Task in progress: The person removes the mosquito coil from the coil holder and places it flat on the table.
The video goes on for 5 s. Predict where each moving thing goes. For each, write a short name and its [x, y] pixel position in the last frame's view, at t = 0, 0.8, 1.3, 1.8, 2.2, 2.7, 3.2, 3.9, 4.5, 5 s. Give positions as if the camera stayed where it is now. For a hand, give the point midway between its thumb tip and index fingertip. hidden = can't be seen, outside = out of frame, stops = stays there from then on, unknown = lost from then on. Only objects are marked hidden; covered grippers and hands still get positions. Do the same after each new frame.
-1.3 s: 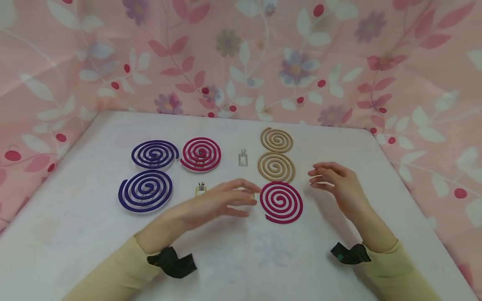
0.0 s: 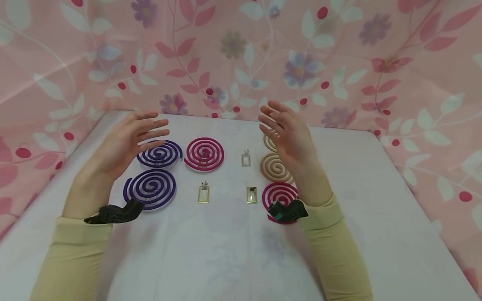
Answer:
pink mosquito coil: [204, 153] [204, 153] [204, 153] [204, 153] [205, 152] [205, 151] [209, 149] [212, 147] [238, 140] [265, 136]
left hand: [152, 117] [171, 132] [175, 137] [177, 138] unknown
right hand: [269, 106] [231, 138] [229, 148] [227, 149] [227, 149] [227, 147] [229, 146] [234, 142] [263, 133] [291, 128]

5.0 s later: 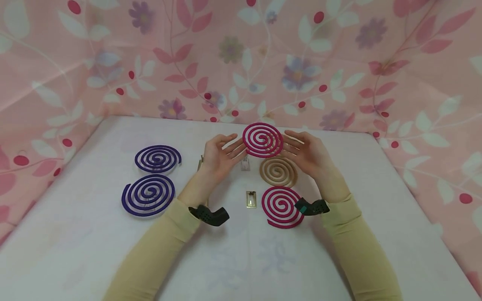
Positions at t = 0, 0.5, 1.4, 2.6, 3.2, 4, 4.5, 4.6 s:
pink mosquito coil: [263, 140] [273, 136] [303, 129] [315, 152] [315, 151] [313, 147] stops
left hand: [230, 135] [241, 132] [272, 128] [295, 145] [296, 143] stops
right hand: [289, 131] [300, 127] [333, 121] [336, 140] [335, 140] stops

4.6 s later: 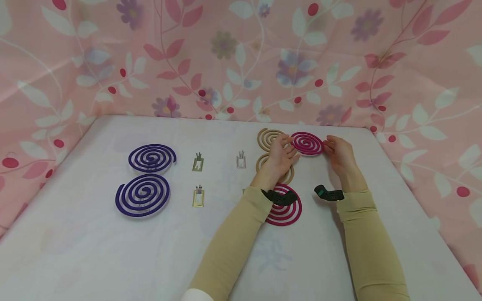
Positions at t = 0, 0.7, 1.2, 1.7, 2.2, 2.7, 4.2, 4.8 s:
left hand: [290, 137] [289, 137] [289, 137] [274, 110] [265, 119] [239, 129] [105, 130] [101, 158]
right hand: [328, 135] [329, 135] [331, 133] [329, 110] [313, 109] [299, 114] [209, 118] [172, 148]

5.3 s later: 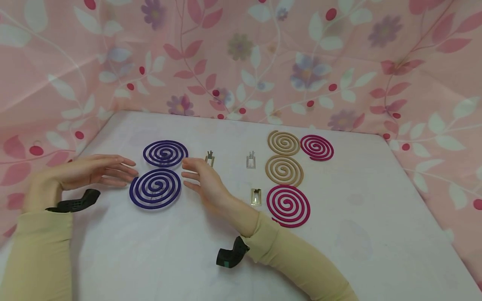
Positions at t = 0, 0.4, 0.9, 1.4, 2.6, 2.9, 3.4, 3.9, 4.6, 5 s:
purple mosquito coil: [156, 188] [156, 188] [156, 188] [155, 188] [154, 182] [156, 178] [165, 164] [176, 157] [191, 149] [199, 149]
left hand: [124, 165] [129, 168] [134, 167] [138, 167] [135, 162] [135, 159] [140, 146] [148, 141] [161, 135] [169, 133]
right hand: [181, 160] [180, 170] [181, 173] [181, 172] [181, 167] [183, 163] [193, 152] [205, 143] [219, 137] [227, 139]

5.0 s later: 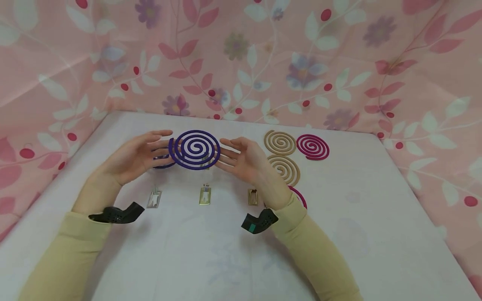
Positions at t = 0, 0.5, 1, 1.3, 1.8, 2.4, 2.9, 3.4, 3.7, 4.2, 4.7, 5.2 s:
purple mosquito coil: [196, 150] [229, 160] [250, 168] [261, 163] [281, 158] [301, 147] [311, 143] [311, 150] [311, 154] [317, 165] [318, 167] [322, 171]
left hand: [165, 134] [200, 148] [226, 155] [238, 154] [257, 149] [276, 134] [284, 133] [287, 141] [288, 144] [295, 151] [298, 154] [301, 157]
right hand: [224, 139] [254, 150] [276, 158] [286, 156] [305, 149] [325, 142] [335, 136] [339, 137] [339, 142] [337, 150] [338, 153] [340, 156]

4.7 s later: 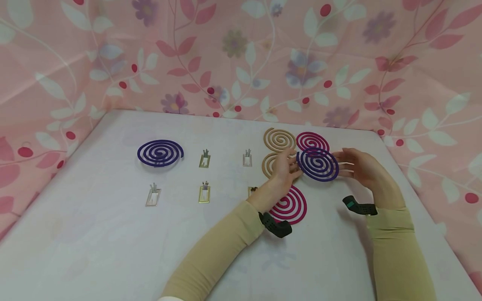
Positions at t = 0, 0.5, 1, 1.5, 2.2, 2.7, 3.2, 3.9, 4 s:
purple mosquito coil: [318, 165] [321, 169] [324, 173] stops
left hand: [297, 152] [301, 155] [304, 159] [306, 160] [306, 159] [306, 159] [308, 147] [277, 130] [265, 134]
right hand: [338, 150] [340, 154] [343, 155] [344, 154] [344, 155] [344, 155] [346, 144] [336, 124] [330, 126]

